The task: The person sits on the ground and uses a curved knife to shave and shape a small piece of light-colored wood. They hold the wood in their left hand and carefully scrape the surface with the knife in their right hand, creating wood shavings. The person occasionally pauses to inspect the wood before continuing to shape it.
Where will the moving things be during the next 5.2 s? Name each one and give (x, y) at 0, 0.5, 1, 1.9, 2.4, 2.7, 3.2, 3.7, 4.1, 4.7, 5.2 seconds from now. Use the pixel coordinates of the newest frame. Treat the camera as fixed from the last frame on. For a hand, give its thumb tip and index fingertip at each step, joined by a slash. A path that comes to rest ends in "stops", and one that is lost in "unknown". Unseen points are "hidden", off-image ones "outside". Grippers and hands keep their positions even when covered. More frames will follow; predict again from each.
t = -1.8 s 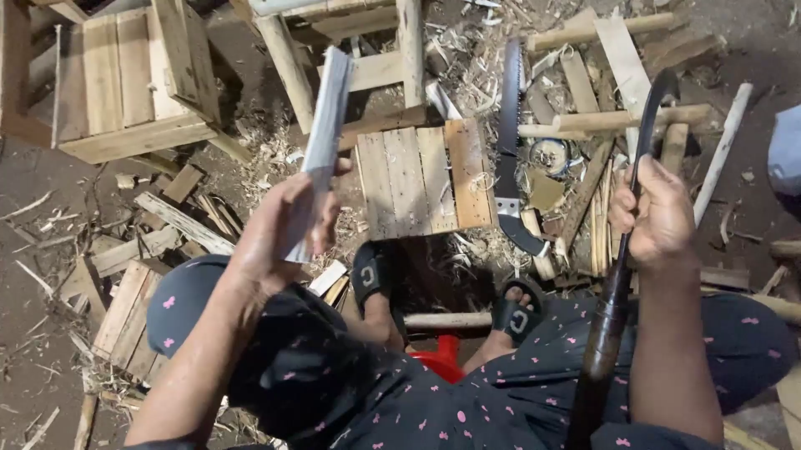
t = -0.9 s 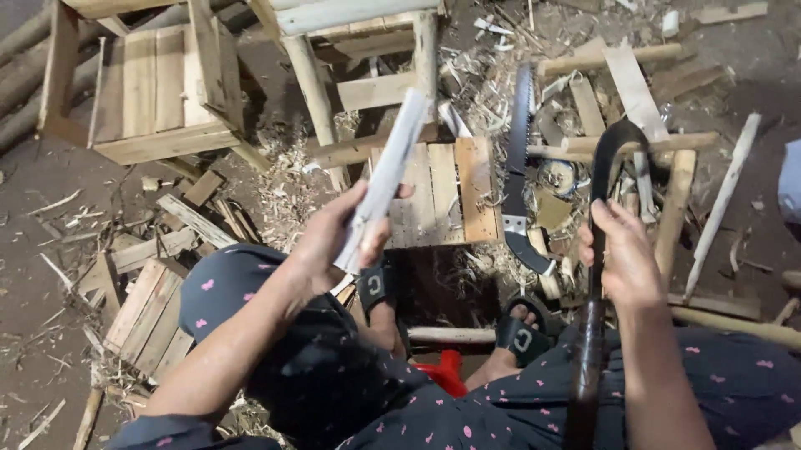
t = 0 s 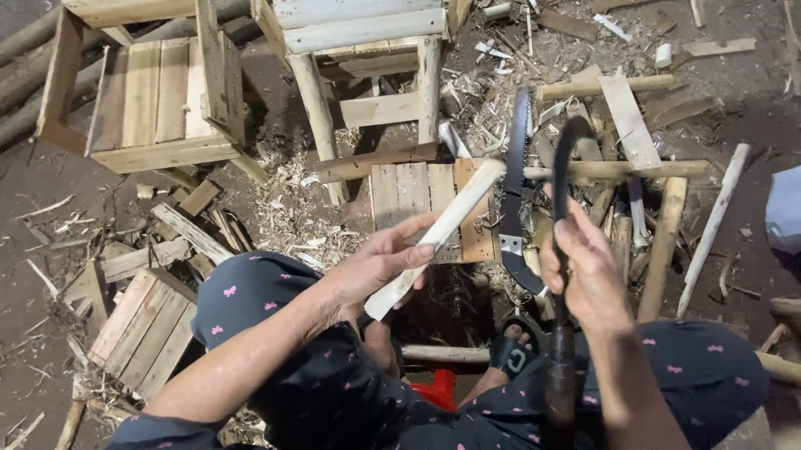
small pale wood slat: (437, 238) (445, 255) (449, 261) (433, 265) (435, 259) (433, 259) (436, 263) (438, 261) (436, 266) (441, 268) (435, 265)
dark curved knife with long handle: (562, 265) (512, 254) (516, 248) (517, 246) (503, 257) (525, 247) (508, 253) (504, 257) (523, 248) (512, 252) (506, 259)
left hand: (433, 250)/(444, 222) (439, 258)/(460, 237) (448, 265)/(462, 238) (427, 264)/(451, 255) (428, 249)/(453, 244) (426, 260)/(453, 249) (430, 266)/(447, 237) (433, 264)/(449, 234) (434, 269)/(450, 242) (438, 270)/(455, 245) (427, 255)/(454, 247)
right hand: (561, 221)/(545, 197) (504, 246)/(518, 180) (510, 220)/(510, 185) (511, 228)/(503, 189) (497, 250)/(514, 188) (526, 233)/(518, 196) (503, 244)/(514, 193) (495, 251)/(507, 192) (519, 236)/(510, 197) (511, 239)/(508, 203) (498, 253)/(514, 192)

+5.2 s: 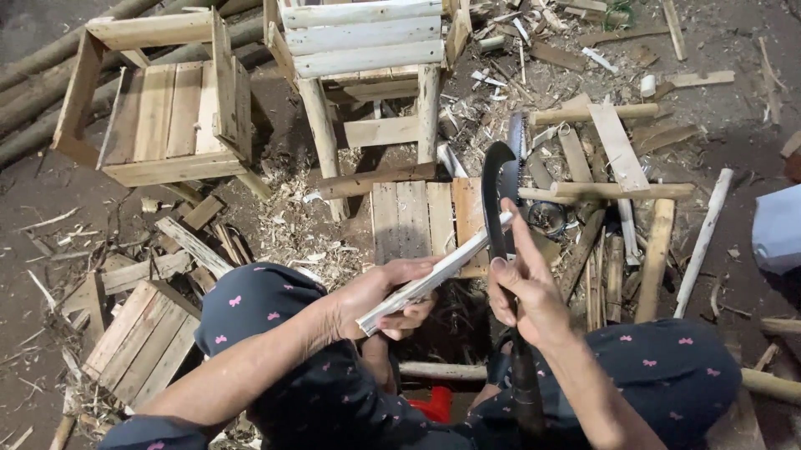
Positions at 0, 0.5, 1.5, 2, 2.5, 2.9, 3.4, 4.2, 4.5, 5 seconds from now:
dark curved knife with long handle: (503, 269) (516, 262) (520, 259) (526, 262) (510, 267) (492, 279) (519, 261) (497, 269) (481, 280) (515, 261)
left hand: (428, 264)/(453, 258) (425, 269)/(448, 264) (426, 268)/(453, 274) (422, 275)/(445, 273) (424, 287)/(448, 270) (429, 277)/(448, 251) (430, 276)/(448, 256) (415, 264)/(444, 258) (419, 263)/(445, 261) (414, 259)/(444, 267)
right hand: (495, 262)/(510, 206) (514, 253)/(509, 209) (520, 253)/(529, 201) (527, 245)/(518, 211) (505, 253)/(501, 218) (484, 271)/(505, 211) (517, 244)/(520, 200) (496, 263)/(510, 206) (472, 277)/(504, 210) (511, 251)/(520, 202)

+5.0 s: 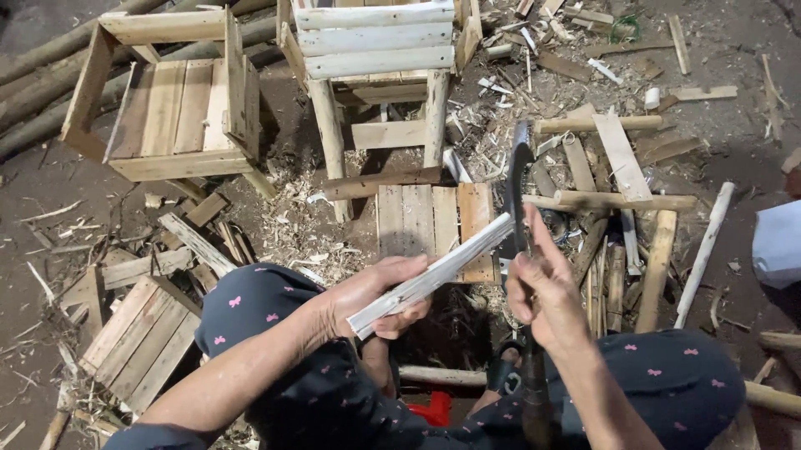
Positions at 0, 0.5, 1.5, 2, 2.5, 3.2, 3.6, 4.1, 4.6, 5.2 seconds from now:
small pale wood slat: (431, 276) (430, 280) (434, 282) (422, 285) (420, 288) (420, 292) (421, 293) (413, 289) stops
dark curved knife with long handle: (524, 266) (477, 296) (484, 293) (542, 264) (488, 291) (512, 281) (527, 267) (482, 288) (480, 280) (498, 281)
left hand: (425, 261)/(453, 271) (432, 270)/(459, 257) (434, 267)/(461, 262) (417, 272)/(451, 264) (423, 266)/(450, 256) (430, 275)/(455, 248) (425, 271)/(454, 255) (424, 264)/(454, 247) (425, 257)/(450, 246) (431, 276)/(447, 256)
right hand: (521, 256)/(529, 209) (467, 297)/(514, 225) (477, 288)/(516, 222) (546, 248)/(547, 203) (483, 291)/(498, 228) (512, 262)/(503, 220) (531, 252)/(526, 207) (482, 286)/(492, 235) (471, 264)/(483, 227) (495, 261)/(483, 232)

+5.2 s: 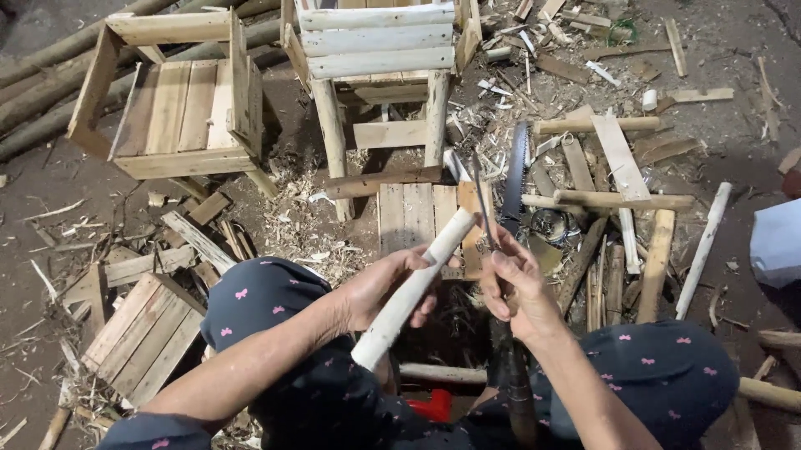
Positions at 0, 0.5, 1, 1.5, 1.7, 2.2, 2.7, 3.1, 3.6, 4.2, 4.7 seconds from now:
small pale wood slat: (413, 289) (416, 289) (405, 297) (405, 300) (400, 305) (403, 307) (400, 304) (392, 312) (398, 306) (400, 305) (409, 299)
dark curved knife with long handle: (497, 275) (470, 288) (464, 292) (466, 293) (466, 291) (469, 291) (461, 293) (466, 294) (486, 286) (462, 288) (492, 282)
left hand: (431, 269)/(446, 252) (444, 263)/(456, 247) (448, 250)/(457, 259) (445, 251)/(457, 254) (443, 249)/(447, 272) (446, 245)/(450, 268) (437, 239)/(443, 276) (441, 238)/(441, 280) (445, 250)/(458, 250) (444, 262)/(459, 248) (454, 256)/(472, 232)
right hand: (494, 255)/(482, 227) (458, 280)/(479, 218) (447, 289)/(470, 225) (448, 283)/(467, 230) (447, 280)/(460, 241) (456, 286)/(469, 230) (445, 287)/(460, 229) (449, 288)/(461, 242) (490, 275)/(484, 216) (451, 285)/(460, 234) (490, 272)/(471, 223)

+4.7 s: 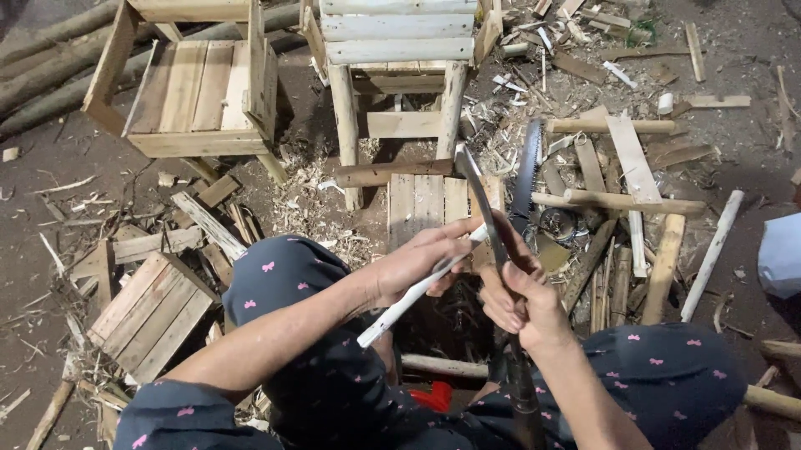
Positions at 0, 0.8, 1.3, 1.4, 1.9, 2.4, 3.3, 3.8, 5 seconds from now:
small pale wood slat: (422, 286) (432, 255) (436, 254) (437, 254) (421, 291) (426, 272) (460, 240) (461, 249) (448, 262)
dark curved knife with long handle: (507, 273) (487, 281) (481, 282) (479, 283) (529, 271) (487, 278) (535, 273) (471, 289) (542, 275)
left hand: (470, 245)/(488, 223) (473, 248)/(462, 249) (469, 250)/(456, 255) (471, 246)/(458, 255) (470, 234)/(470, 266) (472, 236)/(471, 265) (457, 242)/(464, 249) (451, 247)/(467, 249) (435, 254)/(457, 241)
right hand: (506, 262)/(489, 213) (489, 279)/(479, 227) (479, 282)/(474, 232) (476, 280)/(473, 230) (550, 238)/(513, 266) (496, 283)/(488, 219) (545, 260)/(557, 199) (462, 287)/(506, 217) (534, 235)/(580, 189)

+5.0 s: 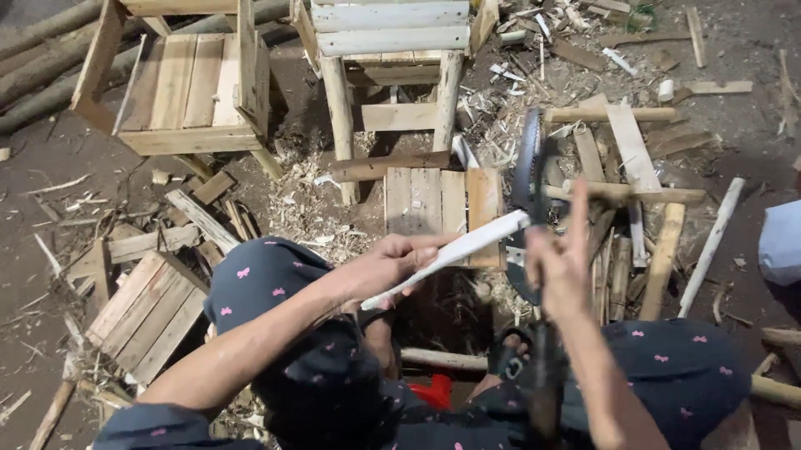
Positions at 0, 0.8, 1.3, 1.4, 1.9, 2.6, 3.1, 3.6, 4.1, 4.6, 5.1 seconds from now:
small pale wood slat: (447, 257) (448, 231) (413, 188) (407, 188) (420, 199) (451, 251) (446, 262) (431, 265) stops
dark curved knife with long handle: (542, 269) (538, 264) (520, 272) (517, 272) (520, 271) (548, 270) (522, 269) (466, 292) (448, 300) (466, 288) (451, 296)
left hand: (433, 250)/(456, 236) (433, 210)/(473, 244) (429, 206)/(424, 185) (423, 202)/(415, 180) (418, 197)/(411, 192) (444, 218)/(491, 274) (456, 258)/(476, 238) (438, 247)/(455, 242) (436, 252)/(462, 238) (438, 249)/(452, 254) (436, 248)/(457, 245)
right hand: (534, 228)/(580, 181) (539, 240)/(554, 191) (510, 250)/(546, 199) (510, 250)/(531, 221) (529, 260)/(506, 218) (569, 239)/(545, 264) (522, 257)/(507, 235) (456, 295)/(453, 298) (439, 311)/(426, 301) (458, 287)/(447, 295) (441, 301)/(429, 303)

